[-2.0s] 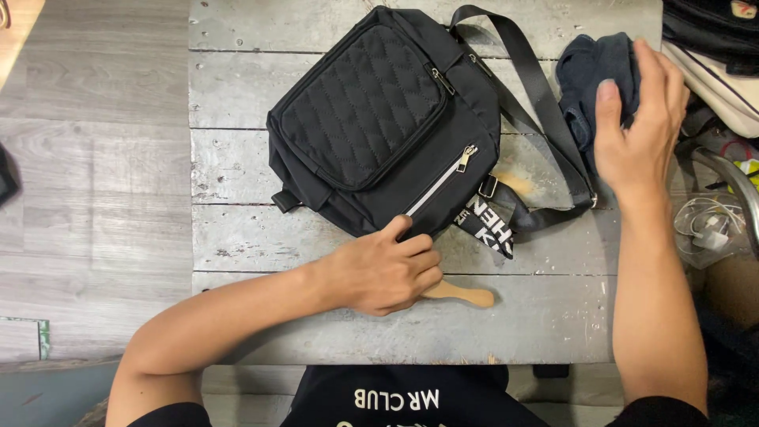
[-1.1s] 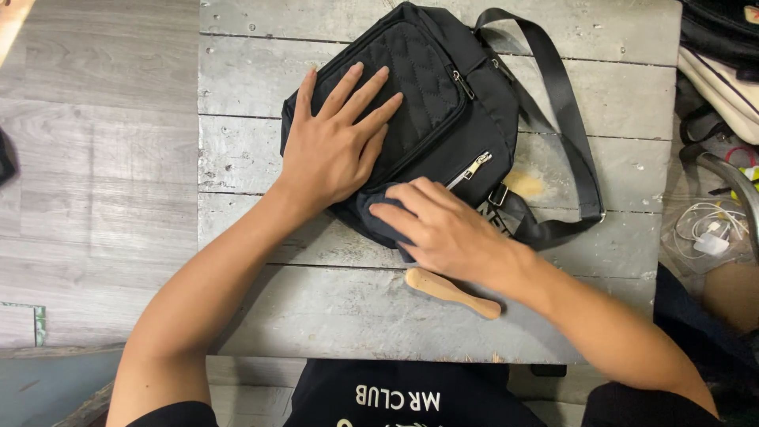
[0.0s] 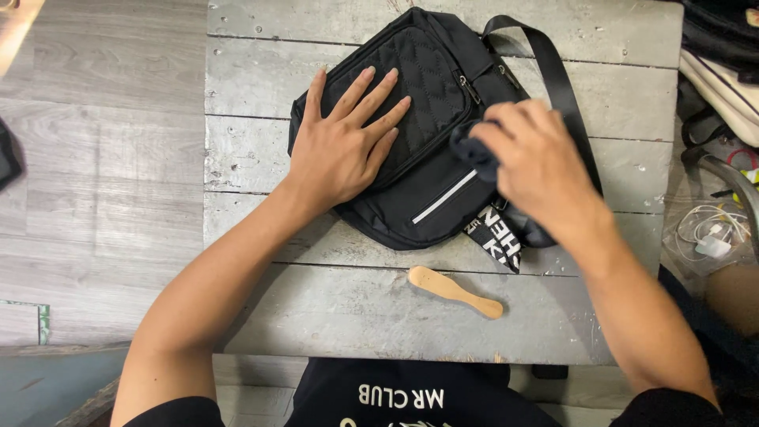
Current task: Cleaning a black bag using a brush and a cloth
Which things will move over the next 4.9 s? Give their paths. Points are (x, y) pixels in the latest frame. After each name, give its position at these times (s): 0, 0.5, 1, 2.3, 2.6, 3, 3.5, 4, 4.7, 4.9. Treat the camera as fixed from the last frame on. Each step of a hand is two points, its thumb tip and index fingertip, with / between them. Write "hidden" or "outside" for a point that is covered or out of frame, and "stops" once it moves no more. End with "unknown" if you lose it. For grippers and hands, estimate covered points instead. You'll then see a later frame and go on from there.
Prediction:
black quilted bag: (410, 128) (409, 127) (423, 140) (419, 143) (418, 147) (418, 152) (425, 149) (428, 153) (437, 161) (439, 159)
dark blue cloth: (477, 148) (431, 186) (453, 119) (390, 104) (384, 145) (386, 123) (418, 113) (415, 145) (621, 104) (633, 105)
left hand: (397, 133)/(410, 100) (396, 130)/(411, 98) (348, 130)/(385, 89) (331, 92)/(345, 83) (336, 93)/(350, 93) (334, 90)/(338, 76) (335, 91)/(346, 86) (342, 103)/(363, 85) (429, 211)/(444, 131) (428, 229)/(445, 127)
right hand: (507, 157)/(468, 140) (468, 175)/(437, 165) (456, 118)/(448, 89) (371, 89)/(382, 70) (378, 122)/(381, 113) (376, 102)/(370, 89) (416, 100)/(407, 87) (423, 132)/(408, 118) (620, 69)/(637, 48) (615, 79)/(657, 36)

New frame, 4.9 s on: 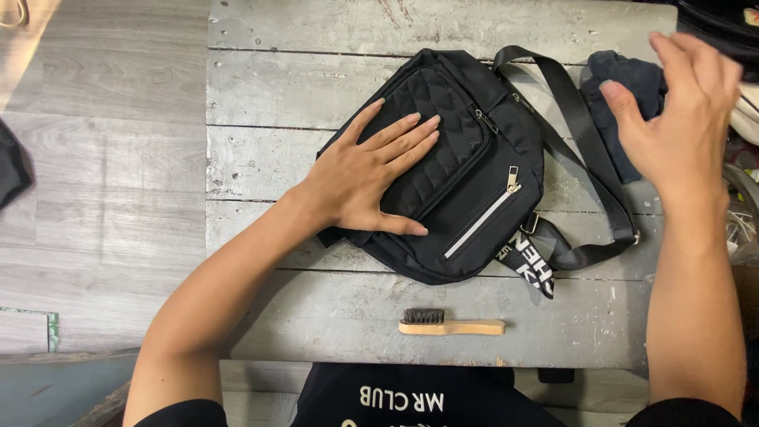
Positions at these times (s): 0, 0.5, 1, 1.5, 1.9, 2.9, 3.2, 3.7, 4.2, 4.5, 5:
black quilted bag: (435, 165) (370, 108) (356, 105) (358, 110) (382, 118) (383, 117) (385, 116) (382, 115) (382, 121) (375, 122) (376, 129)
wooden brush: (451, 326) (451, 322) (448, 356) (454, 278) (467, 184) (424, 213) (411, 236) (498, 147) (442, 216) (455, 197) (485, 166)
left hand: (425, 234)/(441, 133) (390, 162)/(352, 76) (398, 155)/(334, 84) (384, 184)/(402, 121) (425, 157)/(427, 118) (430, 126)/(413, 99) (428, 125)/(414, 98) (422, 123)/(412, 106) (416, 139)/(412, 125) (409, 151)/(409, 136) (407, 163)/(408, 150)
right hand: (608, 84)/(647, 40) (468, 322)/(483, 295) (469, 397)/(477, 343) (485, 293)/(481, 283) (480, 202)/(493, 215) (433, 219)/(423, 205) (436, 227)/(412, 214) (493, 171)/(484, 144) (460, 209)/(443, 196) (475, 197)/(457, 182) (486, 179)/(476, 159)

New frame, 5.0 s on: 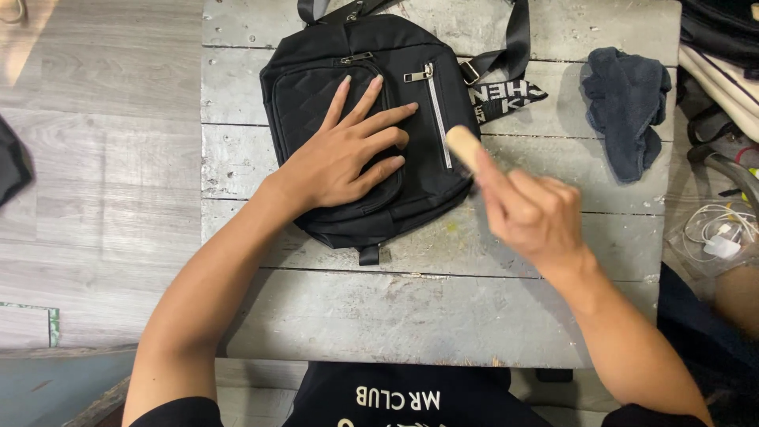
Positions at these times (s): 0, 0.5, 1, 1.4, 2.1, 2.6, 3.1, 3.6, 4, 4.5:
black quilted bag: (369, 128) (383, 149) (385, 158) (389, 162) (403, 190) stops
wooden brush: (480, 166) (448, 194) (496, 158) (453, 194) (492, 152) (444, 157) (425, 128) (445, 107) (447, 143) (458, 166)
left hand: (401, 163)/(402, 150) (412, 184)/(430, 133) (426, 203)/(416, 102) (427, 206)/(410, 98) (433, 222)/(421, 130) (435, 203)/(408, 150) (436, 199)/(406, 161) stops
right hand: (482, 179)/(470, 159) (460, 201)/(453, 174) (490, 180)/(483, 150) (467, 202)/(451, 176) (490, 170)/(482, 142) (455, 173)/(438, 142) (435, 140)/(415, 108) (470, 119)/(434, 106) (479, 150)/(444, 130) (492, 172)/(460, 146)

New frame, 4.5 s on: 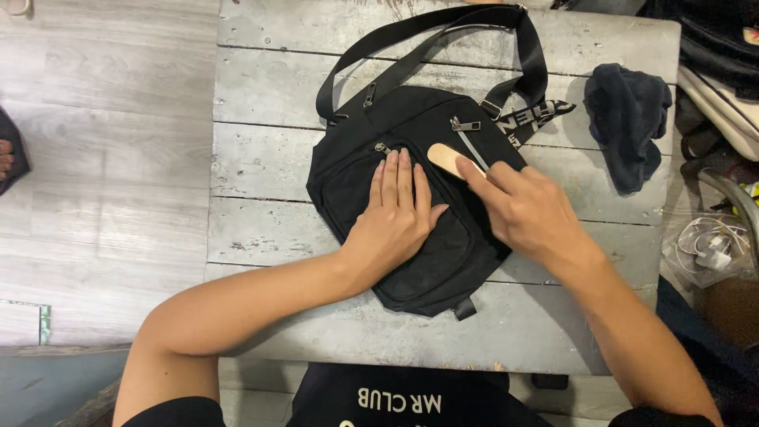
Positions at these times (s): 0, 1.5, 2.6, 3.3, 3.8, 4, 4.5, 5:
wooden brush: (467, 172) (532, 178) (541, 191) (498, 229) (497, 248) (520, 236) (518, 237) (491, 266)
right hand: (500, 179)/(470, 152) (527, 204)/(511, 176) (530, 206)/(525, 182) (510, 236)/(501, 213) (501, 259)/(510, 229) (508, 253)/(521, 225) (503, 264)/(514, 233) (487, 286)/(498, 255)

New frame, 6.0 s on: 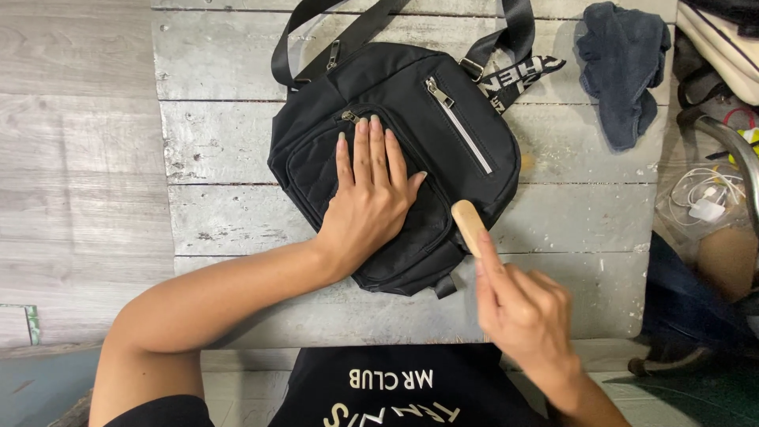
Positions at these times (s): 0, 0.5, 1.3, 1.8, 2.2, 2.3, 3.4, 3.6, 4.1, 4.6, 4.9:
dark blue cloth: (623, 69) (623, 69) (623, 69) (623, 69) (590, 25) (454, 68) (409, 96) (441, 104) (478, 198) (470, 248) (463, 217)
wooden brush: (480, 247) (482, 231) (531, 147) (365, 100) (423, 219) (425, 220) (415, 190) (413, 177) (416, 166) stops
left hand: (425, 175)/(390, 132) (425, 176)/(391, 132) (428, 178)/(400, 135) (349, 109)/(338, 110) (428, 204)/(408, 190) (430, 203)/(416, 191) (419, 188)/(396, 180) (414, 179)/(393, 172) (410, 165)/(389, 167) (404, 164)/(386, 163) (406, 171)/(389, 166)
right hand: (483, 262)/(485, 233) (501, 236)/(497, 212) (532, 165)/(526, 138) (581, 68)/outside (595, 32)/outside (492, 84)/(462, 40) (415, 99)/(401, 75) (451, 119)/(440, 90) (464, 191)/(460, 163) (459, 248)/(467, 212) (457, 227)/(458, 201)

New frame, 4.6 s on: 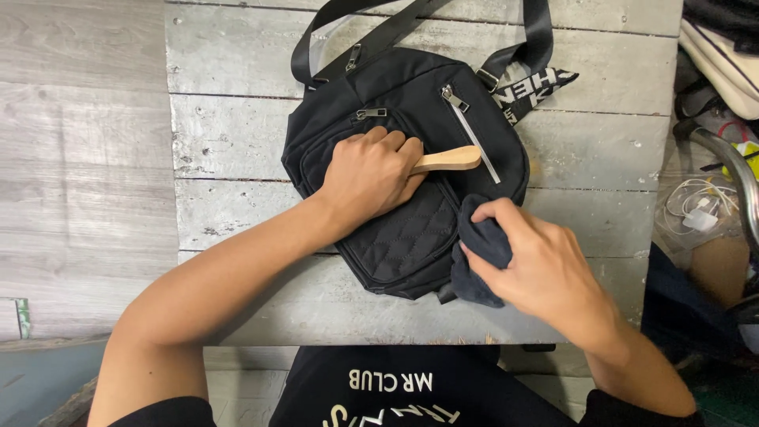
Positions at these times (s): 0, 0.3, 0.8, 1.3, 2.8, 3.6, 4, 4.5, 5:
black quilted bag: (403, 170) (404, 172) (411, 178) (412, 182) (361, 144) (362, 143) (363, 142) (360, 141) (351, 132)
dark blue cloth: (482, 249) (476, 218) (612, 106) (601, 125) stops
wooden brush: (431, 161) (430, 167) (432, 194) (453, 191) (473, 175) (478, 181) (491, 176) (429, 256) (448, 220)
left hand: (419, 164)/(401, 163) (420, 171)/(403, 166) (436, 199)/(406, 178) (453, 197)/(439, 176) (417, 160)/(415, 157) (413, 150)/(403, 145) (419, 156)/(401, 141) (424, 174)/(406, 151) (421, 142)/(394, 125)
right hand: (471, 249)/(481, 213) (470, 228)/(472, 202) (594, 111)/(639, 85) (481, 189)/(468, 167) (486, 186)/(481, 152) (482, 195)/(469, 174) (486, 198)/(477, 174) (445, 251)/(422, 238) (452, 227)/(437, 219)

